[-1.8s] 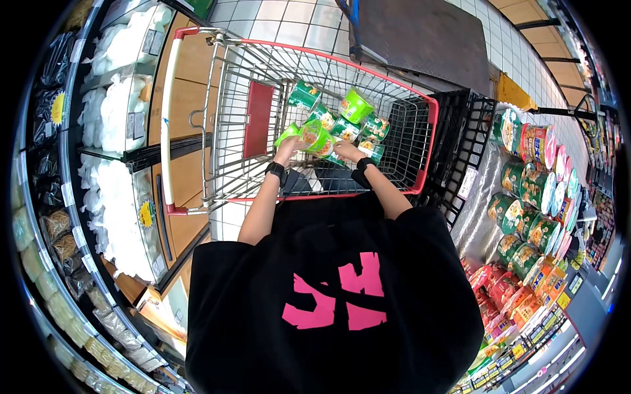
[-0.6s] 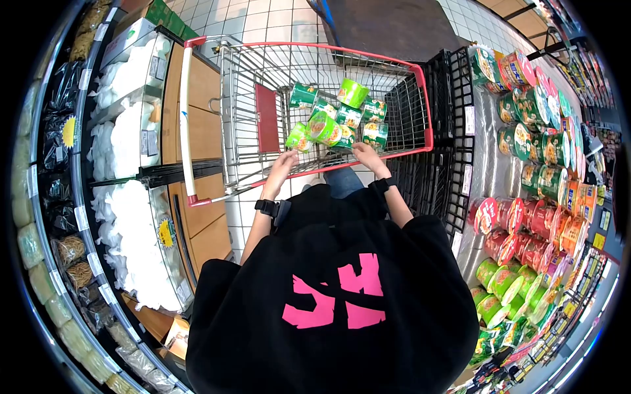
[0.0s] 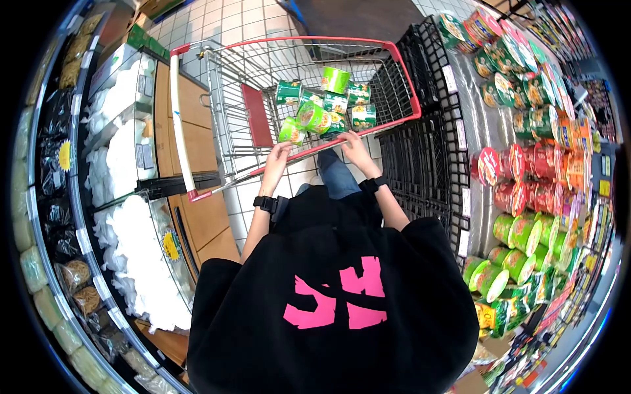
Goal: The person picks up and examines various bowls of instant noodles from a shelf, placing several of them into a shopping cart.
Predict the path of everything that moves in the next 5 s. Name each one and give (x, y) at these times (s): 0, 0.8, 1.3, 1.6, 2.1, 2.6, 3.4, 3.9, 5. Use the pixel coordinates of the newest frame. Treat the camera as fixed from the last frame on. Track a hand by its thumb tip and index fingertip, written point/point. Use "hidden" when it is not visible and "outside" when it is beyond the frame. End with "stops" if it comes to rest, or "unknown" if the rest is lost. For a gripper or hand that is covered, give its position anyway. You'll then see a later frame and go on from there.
left hand: (287, 146)/(291, 142) (299, 149)/(302, 145) (341, 153)/(345, 148) (386, 173)/(390, 169) (419, 217)/(421, 214) (422, 253)/(423, 248) (445, 259)/(444, 253) (480, 254)/(481, 250) (486, 275)/(497, 264)
right hand: (341, 140)/(338, 134) (402, 192)/(406, 186) (419, 222)/(423, 217) (432, 246)/(434, 241) (443, 280)/(445, 275) (440, 304)/(443, 299) (451, 302)/(454, 297) (475, 297)/(482, 298) (477, 285)/(485, 289)

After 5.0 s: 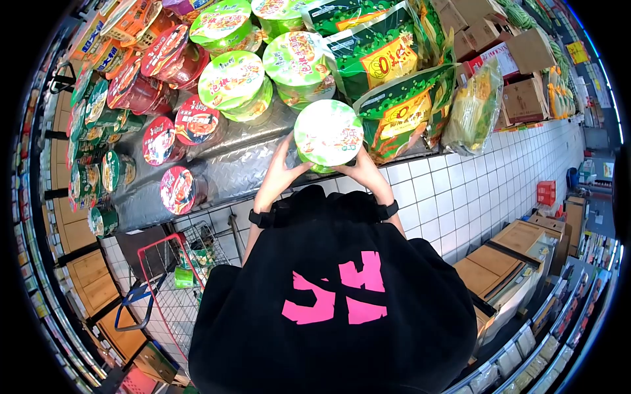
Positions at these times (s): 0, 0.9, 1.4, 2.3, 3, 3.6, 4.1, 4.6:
light green instant noodle bowl: (328, 134) (328, 146) (331, 173) (341, 252) (303, 300) (257, 332) (225, 351) (221, 362)
left hand: (310, 163)/(295, 131) (313, 179)/(297, 143) (319, 207)/(298, 168) (337, 278)/(307, 254) (314, 317)/(279, 311) (273, 347)/(240, 342) (244, 363)/(217, 361) (239, 370)/(219, 370)
right hand: (333, 165)/(347, 129) (331, 176)/(341, 140) (338, 196)/(350, 154) (354, 261)/(352, 220) (323, 297)/(301, 276) (279, 326)/(256, 310) (244, 343)/(226, 336) (236, 354)/(218, 348)

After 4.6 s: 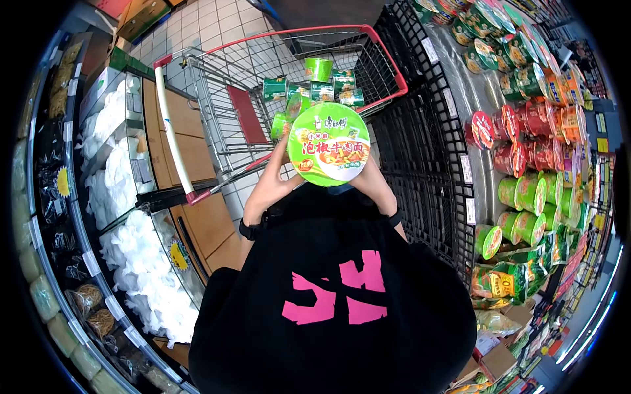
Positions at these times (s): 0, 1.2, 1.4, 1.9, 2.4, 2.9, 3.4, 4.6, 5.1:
light green instant noodle bowl: (328, 144) (335, 71) (334, 62) (339, 60) (326, 83) (332, 91) stops
left hand: (306, 173)/(291, 130) (314, 81)/(305, 63) (318, 72)/(308, 57) (331, 64)/(322, 60) (324, 87)/(311, 86) (329, 90)/(320, 88) (318, 80)/(319, 80) (311, 102)/(313, 100) (302, 123)/(306, 118)
right hand: (333, 169)/(340, 138) (347, 78)/(344, 61) (351, 70)/(346, 53) (352, 66)/(349, 51) (340, 88)/(339, 72) (343, 91)/(342, 87) (351, 67)/(349, 68) (360, 86)/(359, 89) (357, 103)/(357, 100)

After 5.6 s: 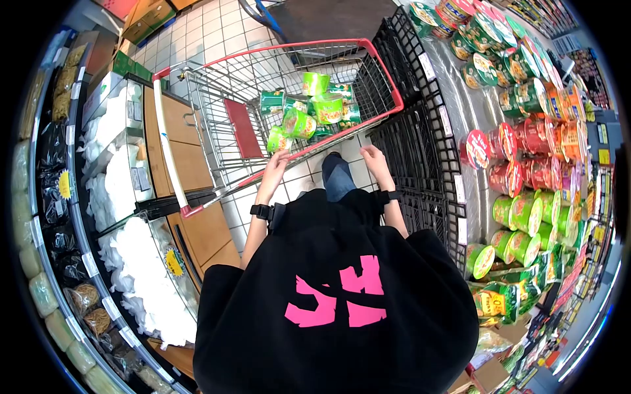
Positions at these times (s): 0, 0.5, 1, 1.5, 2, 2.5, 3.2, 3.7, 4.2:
left hand: (286, 156)/(288, 150) (283, 159)/(285, 151) (283, 159)/(286, 150) (296, 169)/(298, 161) (395, 204)/(397, 191) (441, 257)/(445, 247) (449, 286)/(452, 277) (462, 281)/(464, 273) (483, 260)/(485, 254)
right hand: (361, 149)/(362, 145) (384, 177)/(379, 179) (387, 176)/(382, 176) (419, 207)/(415, 210) (448, 247)/(444, 249) (458, 289)/(454, 290) (447, 309)/(444, 309) (455, 305)/(454, 304) (473, 288)/(477, 285)

